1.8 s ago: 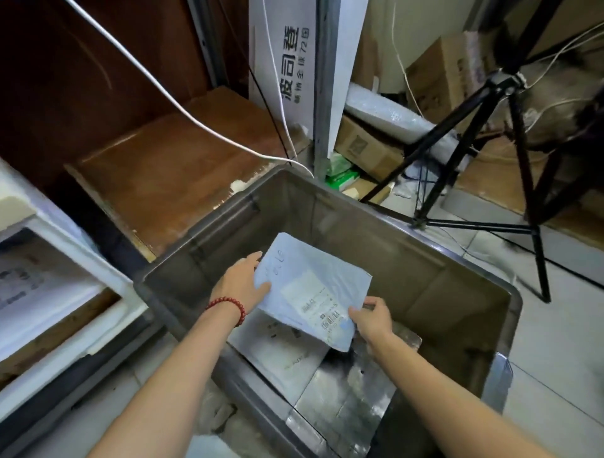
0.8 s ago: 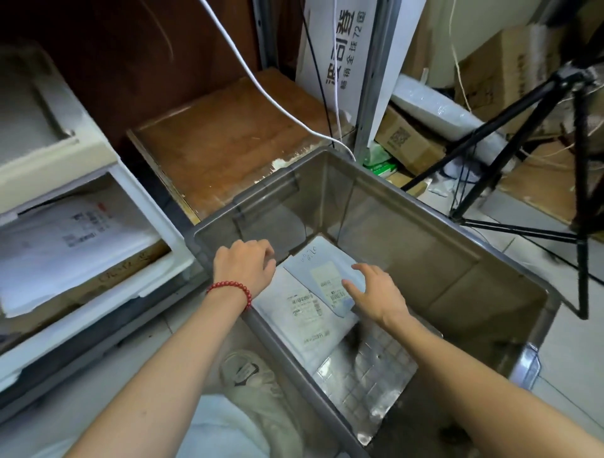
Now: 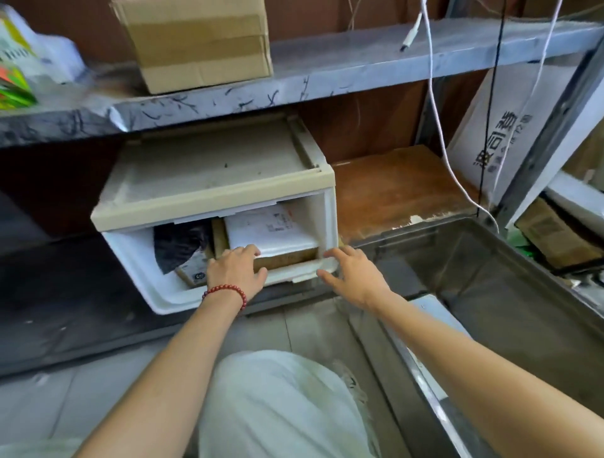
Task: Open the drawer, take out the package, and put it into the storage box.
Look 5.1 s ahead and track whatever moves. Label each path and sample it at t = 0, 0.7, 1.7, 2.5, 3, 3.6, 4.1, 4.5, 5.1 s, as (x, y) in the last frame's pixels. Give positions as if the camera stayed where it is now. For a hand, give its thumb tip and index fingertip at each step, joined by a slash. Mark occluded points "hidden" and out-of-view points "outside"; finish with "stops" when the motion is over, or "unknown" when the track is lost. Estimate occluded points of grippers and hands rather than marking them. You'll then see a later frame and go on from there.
white padded mailer: (269, 229) (266, 238) (263, 263) (272, 277) (281, 276) (347, 261) (469, 297) (469, 338) (447, 411)
left hand: (264, 262)/(259, 249) (249, 250)/(228, 231) (234, 278)/(219, 274) (246, 287)/(219, 275) (244, 292)/(222, 277) (313, 230)/(295, 222) (451, 265)/(421, 226) (461, 307)/(442, 271) (436, 327)/(431, 311)
right hand: (318, 268)/(323, 251) (281, 238)/(303, 226) (271, 271)/(301, 267) (299, 282)/(315, 266) (319, 279)/(327, 264) (391, 240)/(396, 246) (491, 288)/(534, 275) (485, 332)/(505, 351) (450, 391)/(456, 372)

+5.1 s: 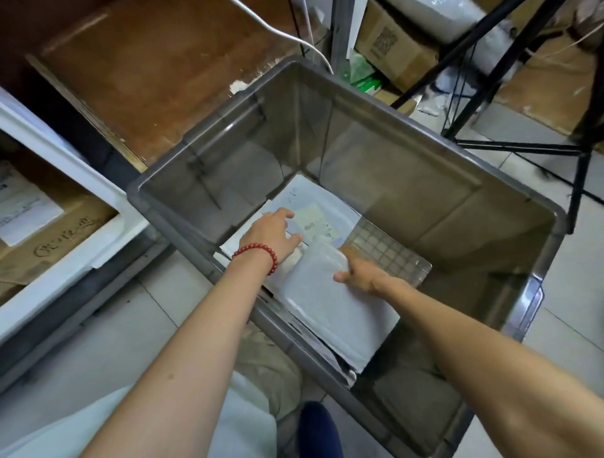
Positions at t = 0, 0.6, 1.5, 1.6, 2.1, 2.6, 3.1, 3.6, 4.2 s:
white padded mailer: (335, 302) (349, 309) stops
left hand: (299, 230)/(291, 210) (247, 202)/(241, 189) outside outside outside outside outside outside outside
right hand: (334, 278)/(337, 252) (325, 246)/(333, 214) outside/(19, 235) outside/(3, 236) outside outside outside outside outside/(20, 272)

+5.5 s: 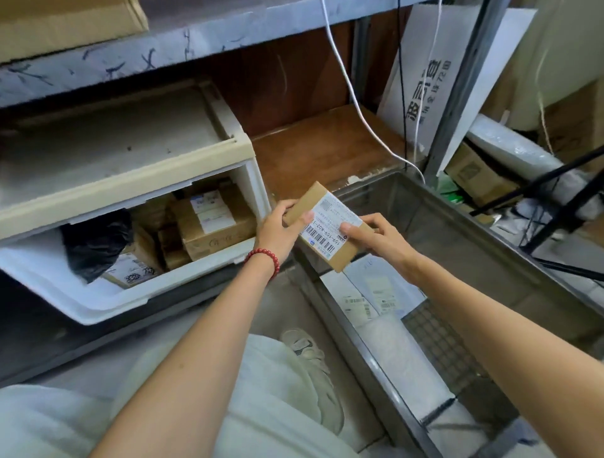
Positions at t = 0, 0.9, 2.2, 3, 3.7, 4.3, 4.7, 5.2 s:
small cardboard box with white label: (327, 227) (426, 276) (456, 325) (474, 343) hidden hidden hidden hidden
left hand: (312, 209)/(301, 202) (423, 259)/(415, 244) (415, 286)/(417, 279) (395, 273)/(394, 264) (302, 225)/(295, 226) (166, 259)/(162, 250) (192, 237)/(181, 221) (184, 244)/(176, 225)
right hand: (343, 227)/(350, 226) (424, 282)/(443, 276) (436, 316)/(460, 312) (452, 332)/(477, 330) (346, 227)/(354, 236) (220, 240)/(232, 236) (217, 236)/(236, 214) (213, 234)/(236, 204)

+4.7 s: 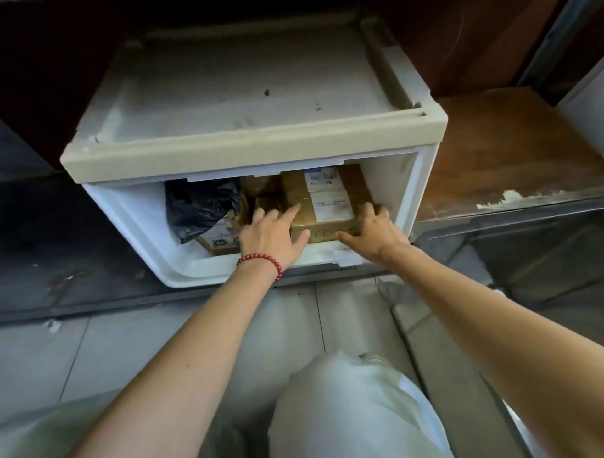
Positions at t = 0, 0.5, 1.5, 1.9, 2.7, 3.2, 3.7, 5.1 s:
cardboard box with blue-and-white label: (327, 201) (322, 202) (326, 259) (324, 244) (366, 264) (391, 247) (487, 239) (526, 329)
left hand: (306, 225)/(295, 199) (293, 229)/(287, 202) (303, 296)/(251, 238) (302, 303)/(247, 243) (321, 240)/(309, 248) (377, 230)/(359, 230) (490, 226)/(487, 170) (545, 301)/(543, 284)
right hand: (335, 231)/(361, 208) (331, 227)/(365, 195) (342, 294)/(398, 234) (358, 298)/(408, 239) (439, 243)/(439, 255) (482, 251)/(462, 241) outside/(600, 250) (580, 345)/(582, 372)

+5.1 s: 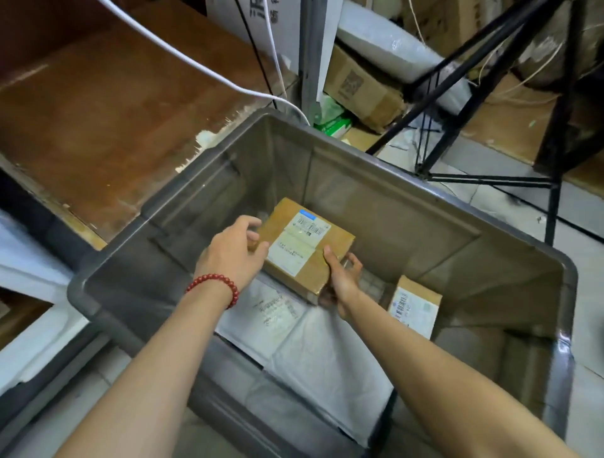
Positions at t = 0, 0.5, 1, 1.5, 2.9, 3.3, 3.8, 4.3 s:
cardboard box with blue-and-white label: (302, 246) (289, 244) (288, 231) stops
left hand: (266, 240)/(261, 222) (241, 249)/(242, 235) (36, 345)/(42, 318) outside outside outside outside outside
right hand: (324, 244)/(343, 255) (321, 243)/(326, 236) (261, 294)/(265, 236) outside outside/(23, 294) outside/(5, 303) outside outside

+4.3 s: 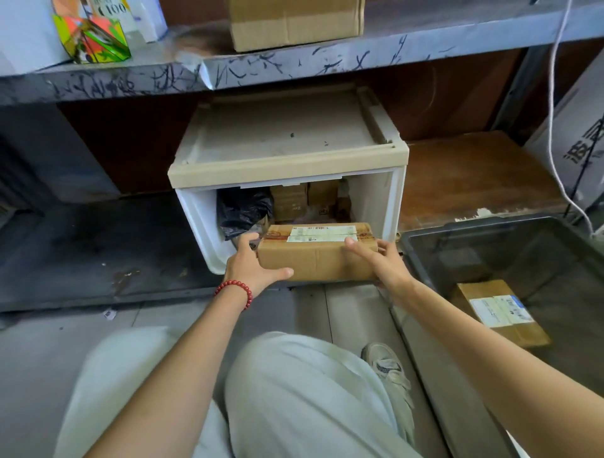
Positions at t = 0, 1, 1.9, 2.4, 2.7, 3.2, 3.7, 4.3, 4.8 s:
long cardboard box with red-printed tape: (317, 250) (336, 266) (349, 251) (385, 236) (451, 225) (543, 303) (534, 323) (453, 335) (458, 336)
left hand: (295, 270)/(259, 236) (303, 251)/(275, 240) (317, 257)/(297, 235) (337, 224)/(324, 202) (409, 209)/(393, 181) (501, 270)/(486, 245) (505, 281)/(487, 268) (480, 276)/(479, 267) (479, 280)/(475, 268)
right hand: (348, 239)/(369, 238) (377, 249)/(402, 251) (380, 262)/(411, 241) (420, 240)/(452, 219) (492, 233)/(519, 228) (592, 323)/(583, 331) (566, 344)/(560, 359) (475, 350)/(474, 367) (492, 355)/(510, 352)

